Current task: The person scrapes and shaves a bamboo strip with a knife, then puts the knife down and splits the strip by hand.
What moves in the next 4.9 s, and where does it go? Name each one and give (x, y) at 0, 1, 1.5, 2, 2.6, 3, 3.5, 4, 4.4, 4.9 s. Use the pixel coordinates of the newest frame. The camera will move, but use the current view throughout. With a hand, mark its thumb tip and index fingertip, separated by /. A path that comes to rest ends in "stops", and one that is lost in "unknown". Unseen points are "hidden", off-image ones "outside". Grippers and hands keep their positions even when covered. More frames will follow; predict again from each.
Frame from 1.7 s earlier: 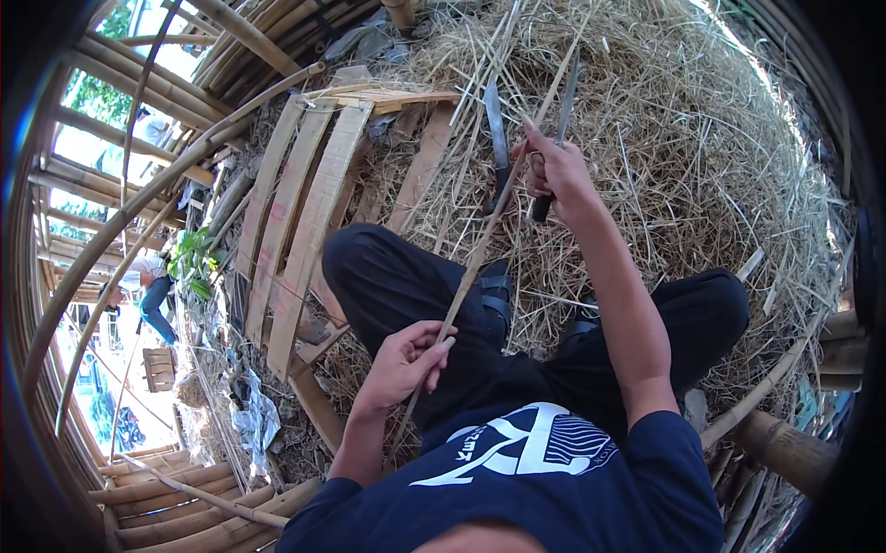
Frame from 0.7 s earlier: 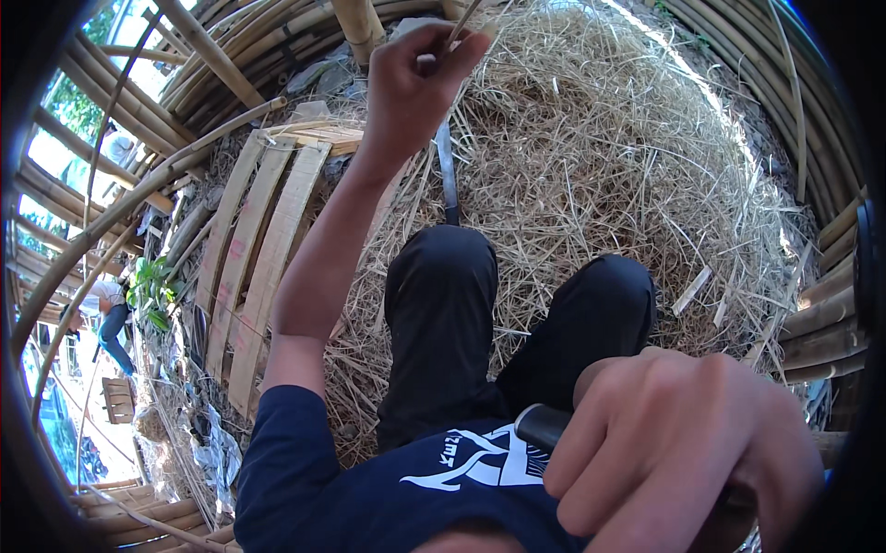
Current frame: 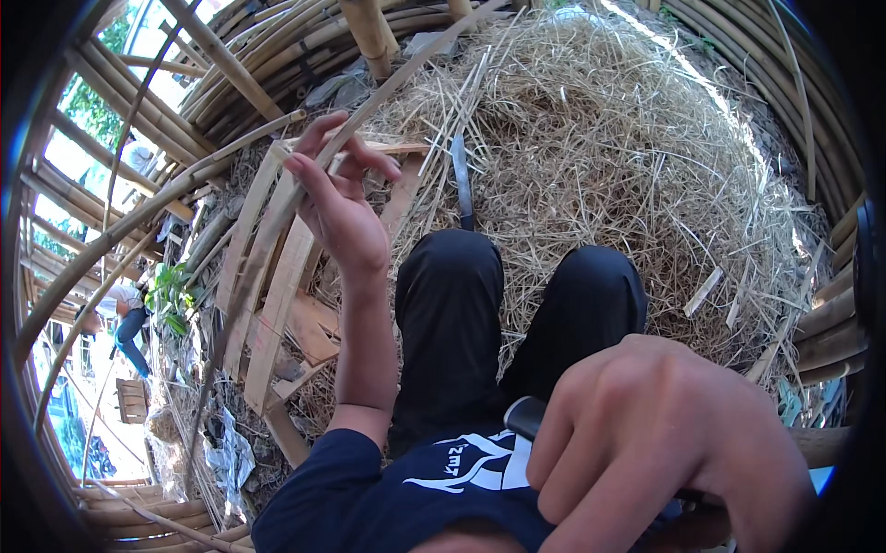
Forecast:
long thin bamboo strip: (312, 169) (401, 258) (456, 265) (457, 262) (476, 261) (479, 274) (457, 271) (453, 272) (464, 284) (478, 272)
small knife with black handle: (533, 419) (523, 106) (513, 167) (479, 244) (492, 258) (542, 190) (480, 269) (502, 224) (537, 185) (512, 222)
left hand: (275, 171)/(328, 120) (387, 313)/(388, 292) (449, 291)/(462, 287) (461, 261)/(469, 258) (480, 269)/(489, 272) (478, 283)/(488, 287) (454, 276)/(466, 278) (454, 303)/(467, 308) (446, 334)/(462, 333) (467, 303)/(477, 301)
right hand: (735, 543)/outside (477, 118)/(480, 139) (492, 178)/(509, 207) (505, 258)/(514, 255) (510, 267)/(523, 263) (551, 208)/(561, 209) (500, 274)/(510, 275) (532, 221)/(541, 222) (517, 176)/(521, 204) (490, 225)/(505, 240)

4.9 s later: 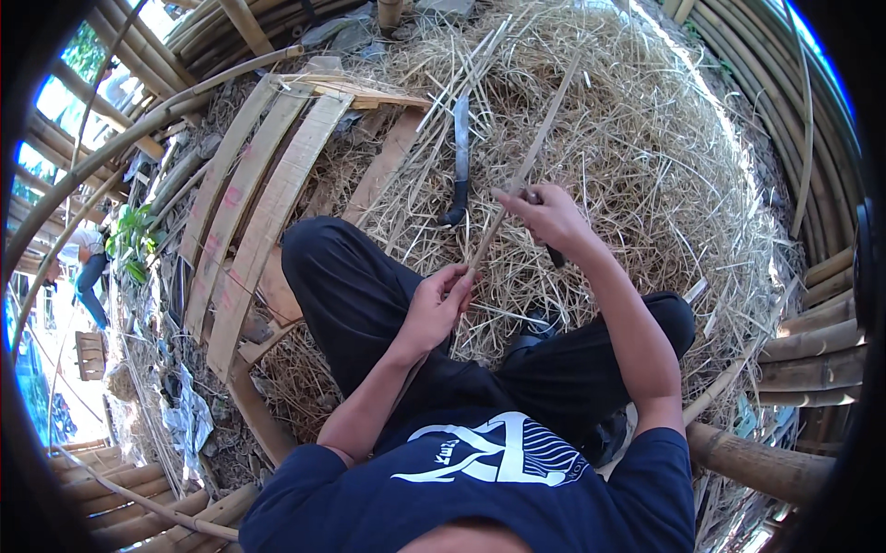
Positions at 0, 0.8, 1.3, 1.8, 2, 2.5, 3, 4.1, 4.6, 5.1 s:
long thin bamboo strip: (486, 243) (468, 249) (469, 264) (508, 254) (495, 245) (473, 238) (467, 247) (481, 241) (447, 242) (473, 234)
small knife with black handle: (530, 198) (477, 262) (627, 117) (557, 186) (557, 176) (486, 251) (511, 225) (487, 251) (601, 113) (485, 244)
left hand: (470, 275)/(479, 273) (468, 267)/(476, 272) (453, 309)/(465, 300) (484, 306)/(496, 298) (472, 300)/(482, 296) (469, 265)/(476, 269) (467, 281)/(476, 286) (476, 269)/(488, 265) (444, 293)/(455, 284) (465, 267)/(465, 251)
right hand: (508, 196)/(519, 215) (495, 272)/(511, 274) (620, 137)/(621, 160) (536, 189)/(535, 210) (542, 183)/(545, 207) (505, 263)/(521, 270) (546, 208)/(552, 214) (506, 260)/(522, 260) (600, 137)/(602, 161) (499, 252)/(514, 252)

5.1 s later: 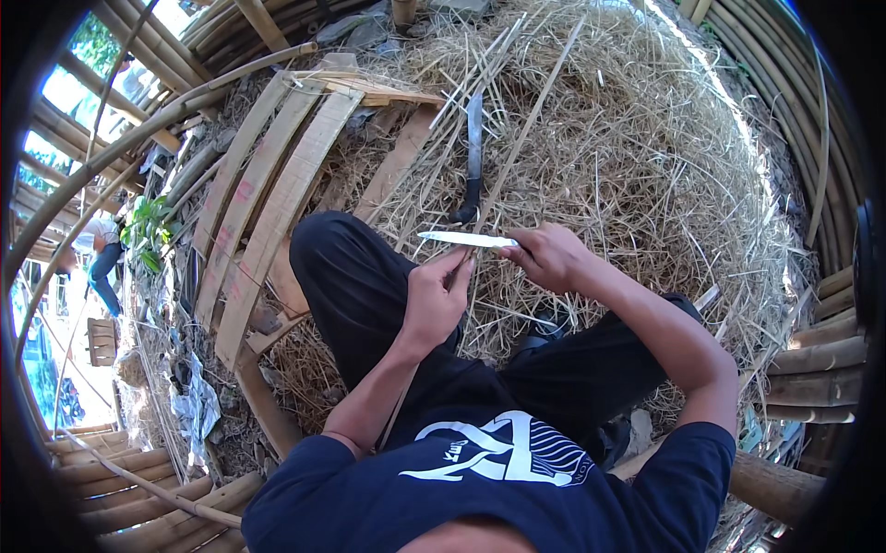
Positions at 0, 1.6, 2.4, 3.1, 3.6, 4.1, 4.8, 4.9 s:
long thin bamboo strip: (478, 232) (454, 236) (454, 259) (498, 256) (458, 237) (454, 251) (488, 237) (473, 233)
small knife with black handle: (490, 242) (535, 159) (658, 108) (574, 153) (473, 230) (599, 114) (505, 182) (486, 212)
left hand: (469, 265)/(470, 249) (436, 287)/(450, 281) (429, 331)/(442, 323) (481, 296)/(488, 280) (461, 246)/(471, 249) (445, 294)/(458, 285) (488, 244)/(495, 239) (479, 234)/(486, 229)
right hand: (503, 251)/(520, 250) (571, 162)/(571, 184) (640, 107)/(637, 136) (546, 151)/(546, 171) (493, 242)/(509, 241) (599, 121)/(595, 154) (512, 202)/(524, 220) (503, 223)/(517, 232)

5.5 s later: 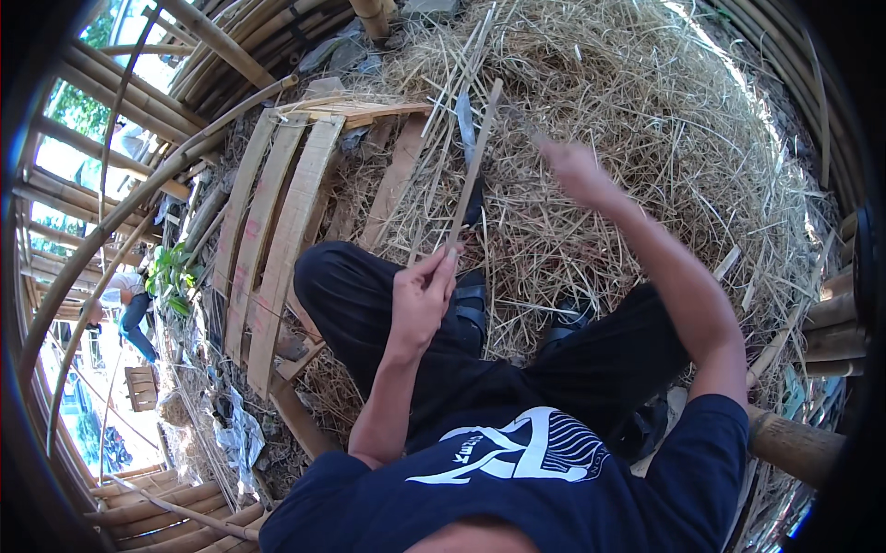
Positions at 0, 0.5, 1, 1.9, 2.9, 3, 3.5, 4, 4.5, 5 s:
long thin bamboo strip: (448, 254) (485, 264) (465, 239) (438, 274) (455, 287) (451, 285) (452, 293) (480, 276) (467, 290) (465, 253)
small knife with black handle: (541, 140) (558, 134) (484, 214) (529, 153) (527, 167) (519, 164) (512, 168) (527, 149) (512, 160) (498, 181)
left hand: (452, 261)/(464, 256) (488, 276)/(496, 265) (480, 226)/(490, 221) (445, 272)/(456, 260) (458, 281)/(458, 265) (457, 284)/(459, 269) (474, 242)/(487, 248) (505, 253)/(493, 236) (501, 212)/(508, 214) (483, 201)/(496, 202)
right hand: (556, 151)/(562, 166) (533, 140)/(539, 169) (506, 223)/(522, 225) (542, 159)/(573, 169) (534, 177)/(558, 186) (532, 172)/(559, 183) (512, 185)/(529, 200) (511, 178)/(526, 198) (503, 191)/(514, 202) (518, 199)/(534, 192)

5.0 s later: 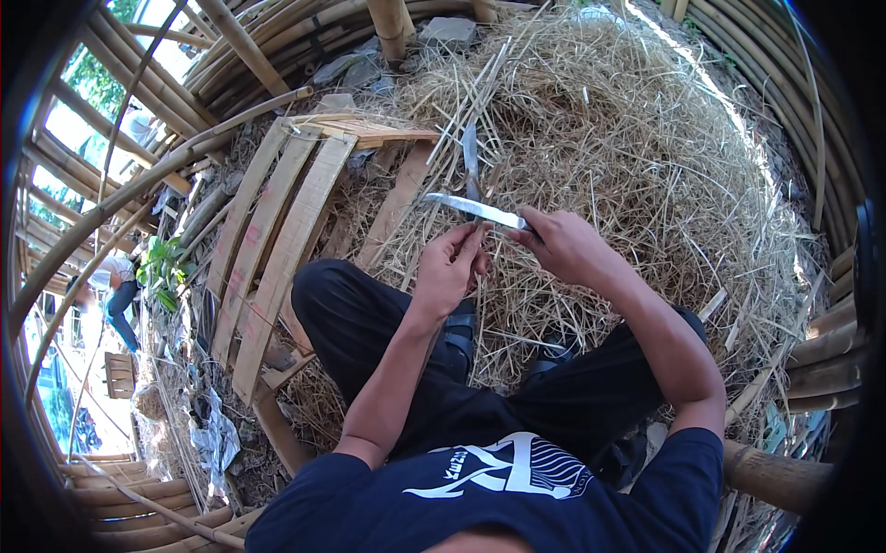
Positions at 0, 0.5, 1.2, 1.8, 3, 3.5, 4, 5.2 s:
long thin bamboo strip: (458, 283) (457, 283) (436, 297) (439, 297) (435, 302) (435, 310) (464, 310) (477, 290)
small knife with black handle: (496, 216) (493, 210) (541, 146) (469, 249) (484, 239) (521, 204) (582, 170) (537, 197)
left hand: (479, 234)/(492, 235) (480, 235)/(490, 234) (460, 265)/(472, 269) (464, 264)/(472, 268) (461, 260)/(474, 261) (460, 272)/(472, 260) (462, 310)/(477, 313) (465, 301)/(478, 289)
right hand: (513, 235)/(529, 229) (515, 221)/(535, 221) (573, 159)/(576, 174) (488, 261)/(507, 263) (502, 240)/(519, 237) (500, 201)/(515, 228) (553, 163)/(554, 184) (511, 196)/(517, 223)

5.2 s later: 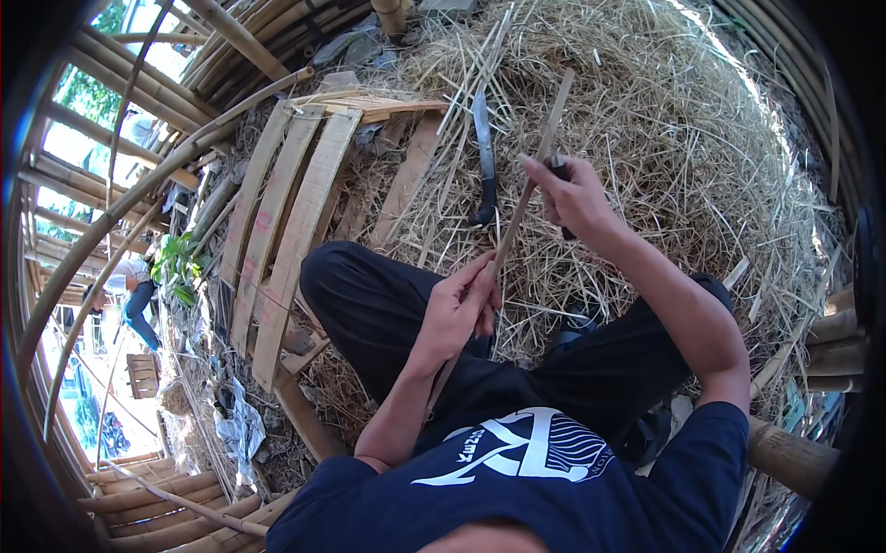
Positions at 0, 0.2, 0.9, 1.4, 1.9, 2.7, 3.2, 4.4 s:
long thin bamboo strip: (498, 260) (494, 258) (464, 245) (459, 272) (460, 254) (378, 244) (433, 36) (527, 255)
small knife with black handle: (556, 160) (562, 134) (478, 239) (554, 131) (473, 242) (597, 117) (590, 46) (533, 38)
left hand: (487, 272)/(499, 259) (487, 281)/(500, 271) (468, 248)/(478, 245) (449, 288)/(458, 275) (462, 262)/(469, 252) (376, 278)/(388, 261) (440, 33)/(440, 55) (517, 302)/(523, 306)
right hand: (529, 160)/(536, 188) (553, 146)/(556, 177) (500, 248)/(518, 252) (562, 163)/(572, 179) (491, 253)/(514, 254) (578, 110)/(595, 144) (562, 48)/(571, 91) (538, 65)/(555, 88)

